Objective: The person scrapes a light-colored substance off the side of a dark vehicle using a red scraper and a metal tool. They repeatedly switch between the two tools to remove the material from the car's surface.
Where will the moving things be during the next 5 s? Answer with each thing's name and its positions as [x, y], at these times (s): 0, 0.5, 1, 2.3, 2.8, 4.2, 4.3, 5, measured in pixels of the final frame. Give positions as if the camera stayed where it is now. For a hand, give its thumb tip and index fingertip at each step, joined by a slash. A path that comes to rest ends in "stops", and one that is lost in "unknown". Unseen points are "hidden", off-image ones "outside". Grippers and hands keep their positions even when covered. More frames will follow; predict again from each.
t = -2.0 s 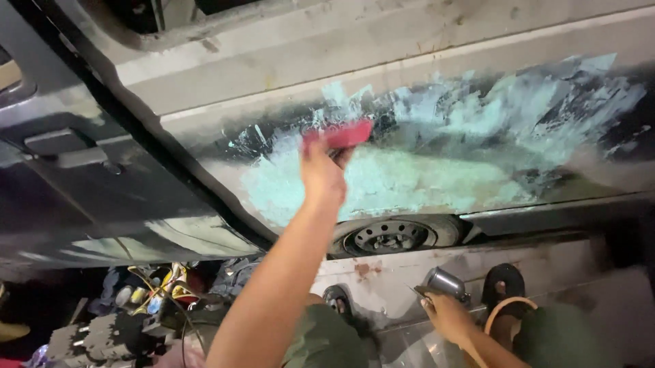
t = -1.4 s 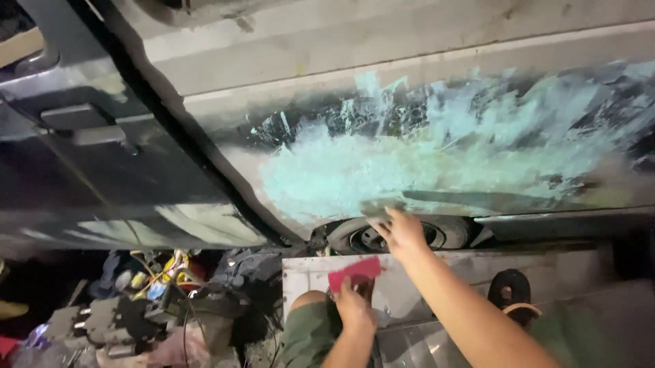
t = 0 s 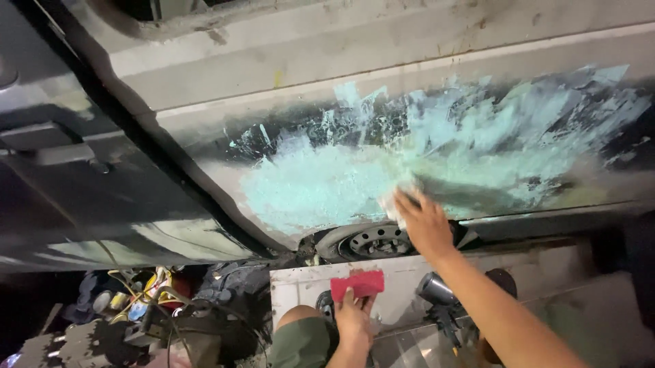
red plastic scraper: [357, 284] [366, 176] [276, 193] [411, 215] [418, 206] [423, 188] stops
metal putty scraper: [401, 202] [409, 306] [408, 289] [431, 83] [419, 100] [418, 121] [416, 125] [419, 119]
left hand: [349, 289]/[347, 285] [349, 175]/[351, 178] [272, 210]/[250, 216] [399, 212]/[400, 207] [403, 206]/[400, 198] [414, 188]/[412, 186] [415, 188]/[412, 185] [421, 193]/[410, 183]
right hand: [419, 221]/[391, 199] [421, 314]/[416, 318] [413, 294]/[427, 302] [454, 75]/[468, 72] [456, 94]/[444, 90] [457, 123]/[443, 122] [458, 128]/[444, 125] [456, 120]/[449, 119]

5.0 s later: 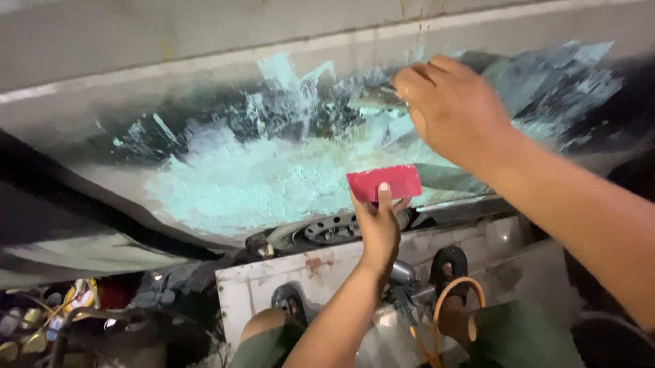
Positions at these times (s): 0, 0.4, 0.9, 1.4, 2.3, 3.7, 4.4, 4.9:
red plastic scraper: [384, 183] [381, 184] [384, 184] [377, 202] [368, 288] [380, 287] [360, 286] [366, 300]
metal putty scraper: [379, 99] [373, 136] [415, 166] [408, 222] [428, 291] [417, 285] [427, 290] [416, 287]
left hand: [381, 188]/[368, 173] [377, 185]/[365, 173] [380, 188]/[358, 176] [373, 206]/[361, 203] [352, 293]/[355, 272] [376, 306]/[382, 305] [331, 284]/[348, 281] [350, 298]/[350, 312]
right hand: [421, 101]/[414, 100] [406, 146]/[390, 148] [414, 171]/[409, 163] [436, 239]/[413, 228] [445, 296]/[445, 288] [427, 283]/[424, 273] [462, 308]/[439, 300] [425, 289]/[422, 272]

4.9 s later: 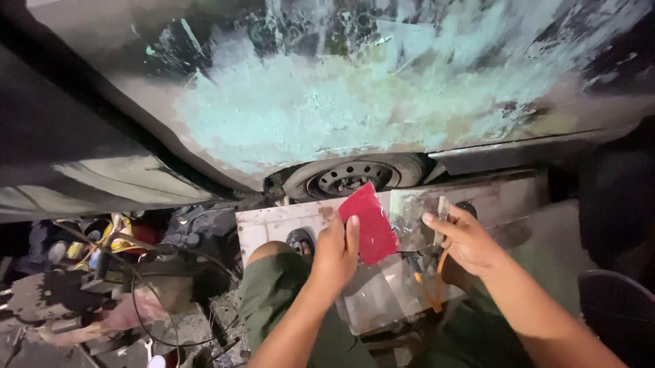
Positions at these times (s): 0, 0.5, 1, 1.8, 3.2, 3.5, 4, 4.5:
red plastic scraper: [368, 224] [363, 221] [369, 238] [367, 236] [375, 224] [373, 210] [355, 200] [376, 214]
metal putty scraper: [418, 219] [403, 247] [410, 228] [415, 233] [432, 157] [446, 3] [430, 80] [432, 32]
left hand: [354, 220]/[354, 235] [358, 222]/[351, 232] [352, 228]/[344, 222] [356, 222]/[343, 220] [362, 228]/[367, 232] [352, 211]/[364, 207] [333, 204]/[342, 196] [356, 213]/[368, 210]
right hand: [426, 219]/[425, 206] [420, 243]/[415, 235] [426, 235]/[422, 227] [428, 240]/[430, 235] [449, 157]/[454, 151] [448, 30]/[443, 3] [433, 100]/[415, 75] [460, 11]/outside

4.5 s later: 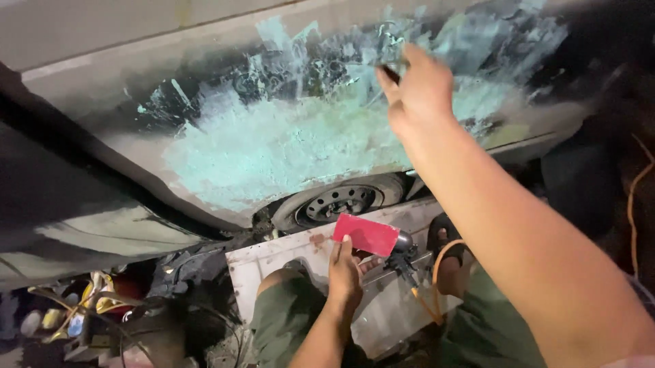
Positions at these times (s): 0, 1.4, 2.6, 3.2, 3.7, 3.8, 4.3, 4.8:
red plastic scraper: [365, 235] [400, 77] [352, 229] [328, 222] [379, 122] [385, 102] [388, 11] [353, 234]
metal putty scraper: [390, 74] [406, 231] outside [367, 103] [406, 225] [411, 236] [416, 236] [393, 70]
left hand: [346, 237]/[357, 232] [389, 74]/[383, 78] [332, 225]/[336, 220] [312, 225]/[314, 222] [369, 126]/[365, 123] [380, 104]/[384, 102] [390, 29]/[381, 15] [348, 234]/[346, 227]
right hand: [409, 56]/[406, 45] [419, 242]/[415, 237] outside [382, 128]/[359, 107] [422, 242]/[407, 219] [420, 246]/[408, 229] [419, 244]/[411, 224] [408, 103]/[390, 68]

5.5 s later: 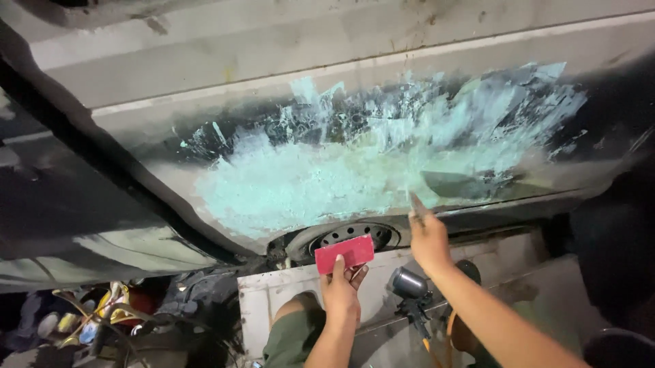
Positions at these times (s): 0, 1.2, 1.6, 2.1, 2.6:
red plastic scraper: [344, 255] [341, 218] [382, 150] outside [338, 279]
metal putty scraper: [418, 205] [401, 153] [419, 275] [416, 272] [432, 293]
left hand: [339, 257]/[337, 252] [334, 220]/[333, 216] [370, 147]/[370, 150] outside [335, 290]/[340, 282]
right hand: [412, 213]/[411, 196] [417, 176]/[391, 156] [428, 297]/[413, 269] [426, 284]/[437, 288] [445, 305]/[436, 294]

